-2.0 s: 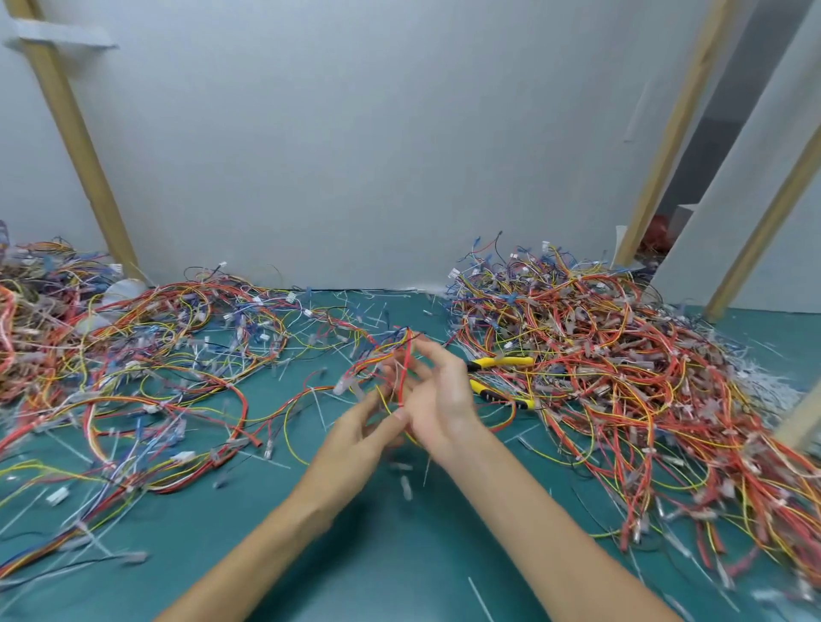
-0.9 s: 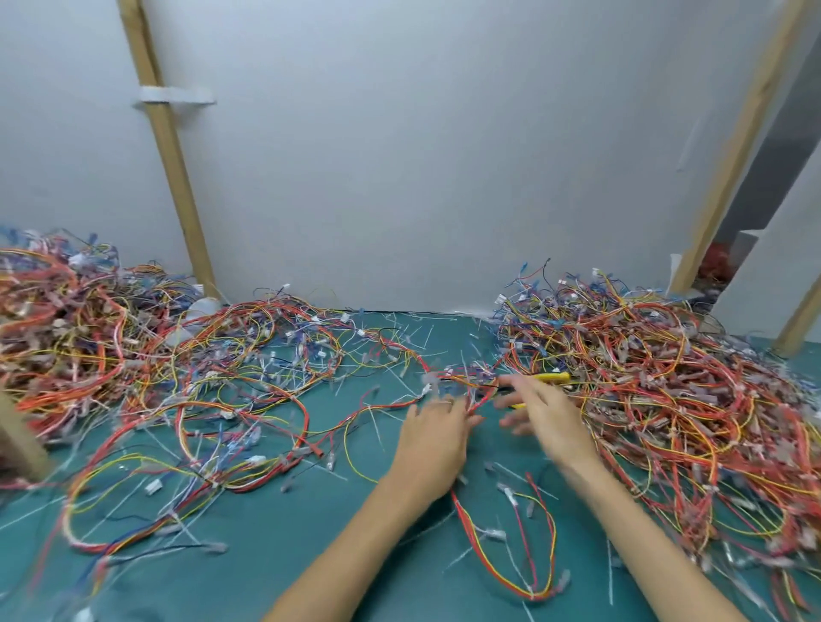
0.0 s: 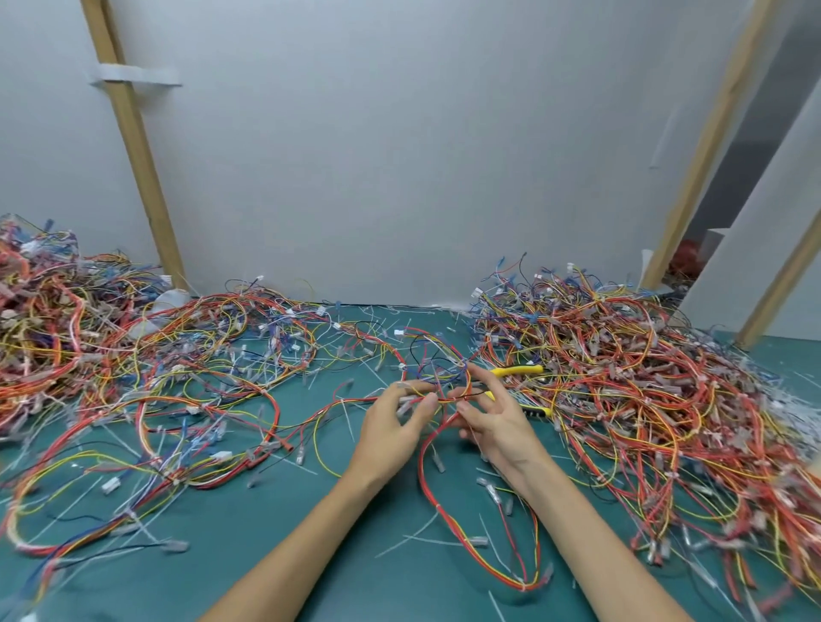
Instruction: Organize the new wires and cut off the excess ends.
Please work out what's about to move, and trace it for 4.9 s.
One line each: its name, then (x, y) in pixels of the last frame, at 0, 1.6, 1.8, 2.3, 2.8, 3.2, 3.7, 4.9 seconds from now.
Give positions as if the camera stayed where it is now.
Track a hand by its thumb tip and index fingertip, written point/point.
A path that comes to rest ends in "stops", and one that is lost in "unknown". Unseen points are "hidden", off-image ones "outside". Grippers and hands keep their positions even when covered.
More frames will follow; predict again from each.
red and yellow wire harness: (436, 430) (485, 446) (489, 449) (481, 448) (462, 454) (433, 439) (424, 458) (423, 459)
left hand: (432, 398)/(434, 389) (432, 398)/(419, 359) (435, 395)/(440, 391) (410, 379)/(403, 355) (409, 376)/(427, 374) (363, 354)/(377, 356) (374, 361)/(381, 375) (383, 360)/(391, 365)

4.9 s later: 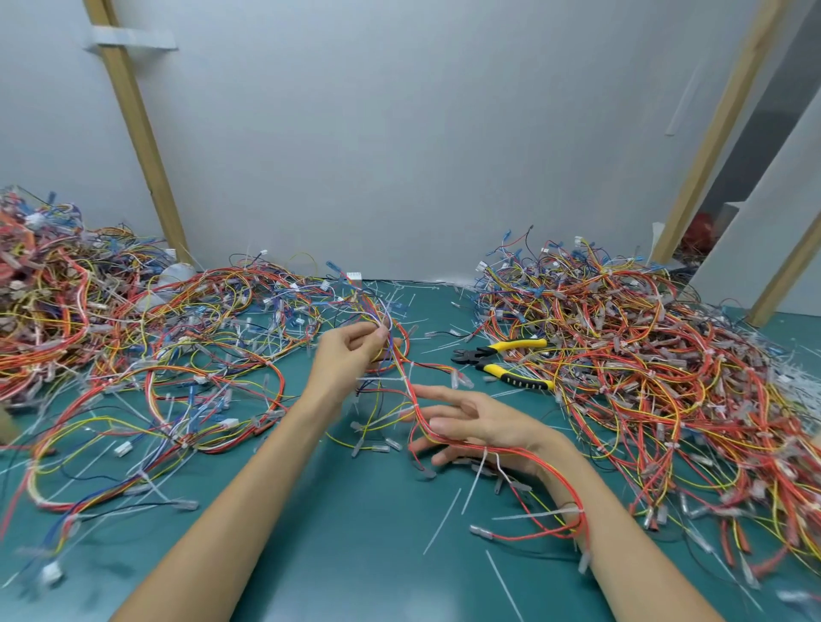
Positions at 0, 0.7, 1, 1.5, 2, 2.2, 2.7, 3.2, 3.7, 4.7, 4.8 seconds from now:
red and yellow wire harness: (423, 427) (422, 390) (455, 340) (465, 331) (458, 382) (455, 383) (455, 402) (458, 403) (454, 406) (437, 436) (432, 440)
left hand: (384, 331)/(392, 336) (420, 274)/(424, 277) (372, 317)/(389, 320) (459, 394)/(512, 426) (463, 423)/(488, 431) (460, 431)/(484, 430) (462, 434)/(487, 434) (462, 435)/(487, 436) (418, 316)/(435, 315) (435, 332)/(446, 343) (429, 332)/(442, 346)
right hand: (428, 429)/(405, 393) (414, 358)/(408, 319) (445, 294)/(453, 263) (460, 264)/(473, 231) (447, 334)/(454, 297) (446, 339)/(453, 302) (444, 357)/(447, 315) (454, 362)/(455, 318) (447, 368)/(447, 325) (416, 407)/(408, 385) (409, 404)/(401, 386)

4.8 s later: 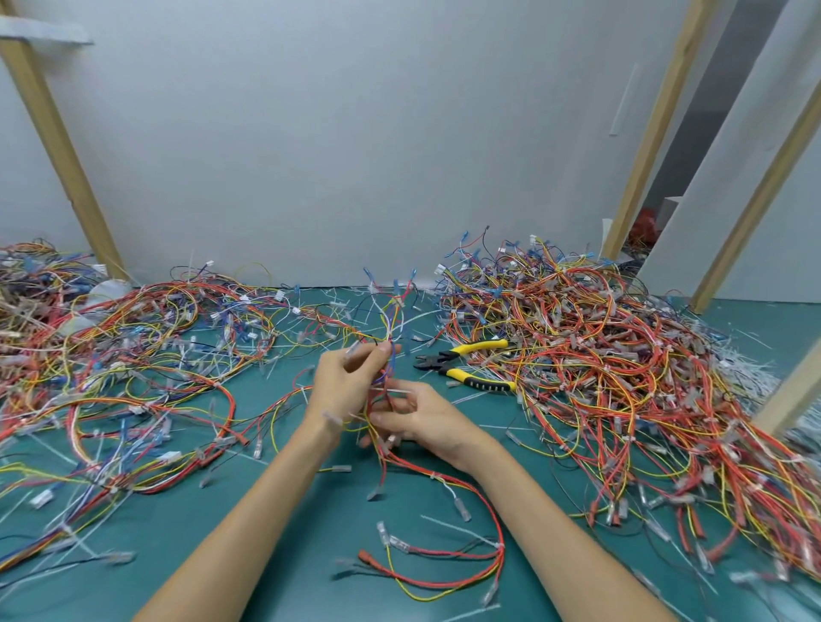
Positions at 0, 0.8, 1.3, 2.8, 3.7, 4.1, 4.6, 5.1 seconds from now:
red and yellow wire harness: (395, 455) (384, 470) (384, 470) (380, 475) (380, 471) stops
yellow and black cutting pliers: (464, 363) (452, 362) (469, 320) (468, 364) (457, 379) (475, 366) (480, 356) (451, 374)
left hand: (387, 342)/(400, 356) (383, 371)/(363, 408) (382, 368)/(375, 395) (380, 374)/(395, 384) (375, 367)/(371, 391) (374, 367)/(373, 393) (374, 368)/(376, 389) (373, 361)/(376, 385)
right hand: (370, 419)/(360, 401) (446, 373)/(469, 342) (471, 323)/(480, 344) (466, 392)/(480, 378) (462, 406)/(470, 372) (460, 373)/(457, 360) (462, 389)/(484, 375) (448, 398)/(460, 367)

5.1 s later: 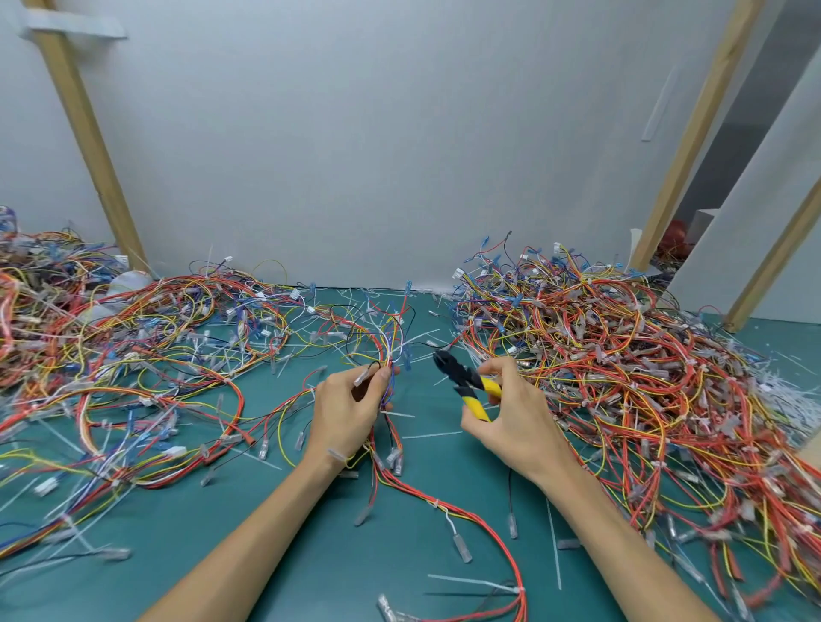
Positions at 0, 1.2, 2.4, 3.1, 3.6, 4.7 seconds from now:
red and yellow wire harness: (385, 478) (389, 478) (390, 494) (388, 498) (389, 498) (379, 502)
yellow and black cutting pliers: (467, 382) (446, 389) (449, 398) stops
left hand: (386, 364)/(388, 390) (402, 379)/(404, 390) (416, 387)/(406, 421) (416, 395)/(398, 422) (417, 389)/(400, 418) (414, 396)/(409, 419)
right hand: (463, 408)/(477, 376) (442, 399)/(452, 363) (438, 410)/(453, 397) (444, 419)/(461, 408) stops

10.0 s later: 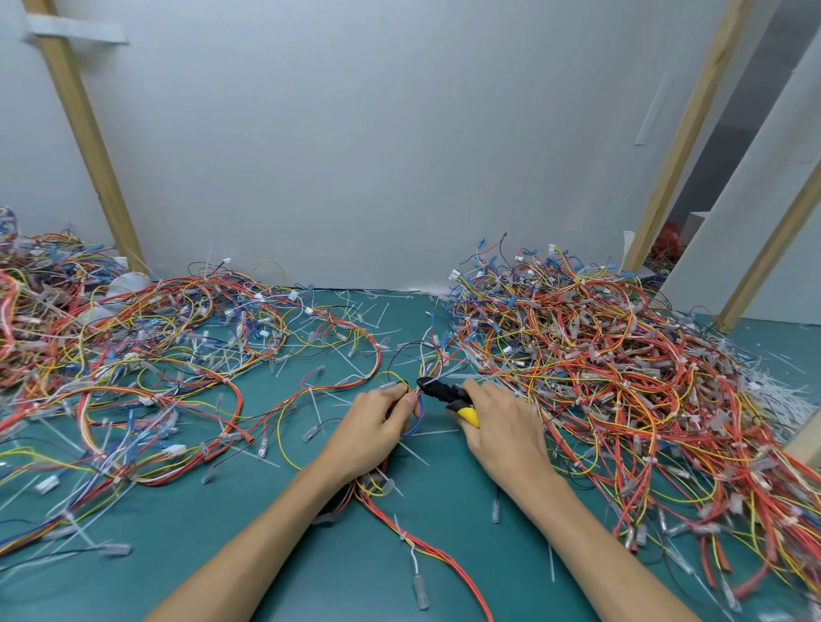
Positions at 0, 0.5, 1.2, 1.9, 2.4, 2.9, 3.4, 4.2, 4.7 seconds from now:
red and yellow wire harness: (369, 500) (370, 499) (371, 486) (378, 477) (406, 470) (434, 466) (453, 480) (412, 465) (414, 465)
yellow and black cutting pliers: (454, 399) (460, 404) (474, 394) (488, 383) (454, 394) (499, 392) (501, 400) (484, 413) (468, 419)
left hand: (413, 390)/(401, 422) (419, 395)/(419, 424) (391, 382)/(422, 394) (395, 360)/(417, 362) (414, 393)/(419, 364) (405, 389)/(402, 365) (471, 460)/(457, 471) (425, 392)/(444, 392) (429, 396)/(444, 408)
right hand: (452, 411)/(461, 392) (464, 417)/(475, 416) (471, 409)/(496, 416) (464, 380)/(463, 388) (438, 414)/(429, 409) (472, 388)/(468, 377) (476, 391)/(477, 381) (459, 411)/(450, 400) (438, 420)/(431, 409)

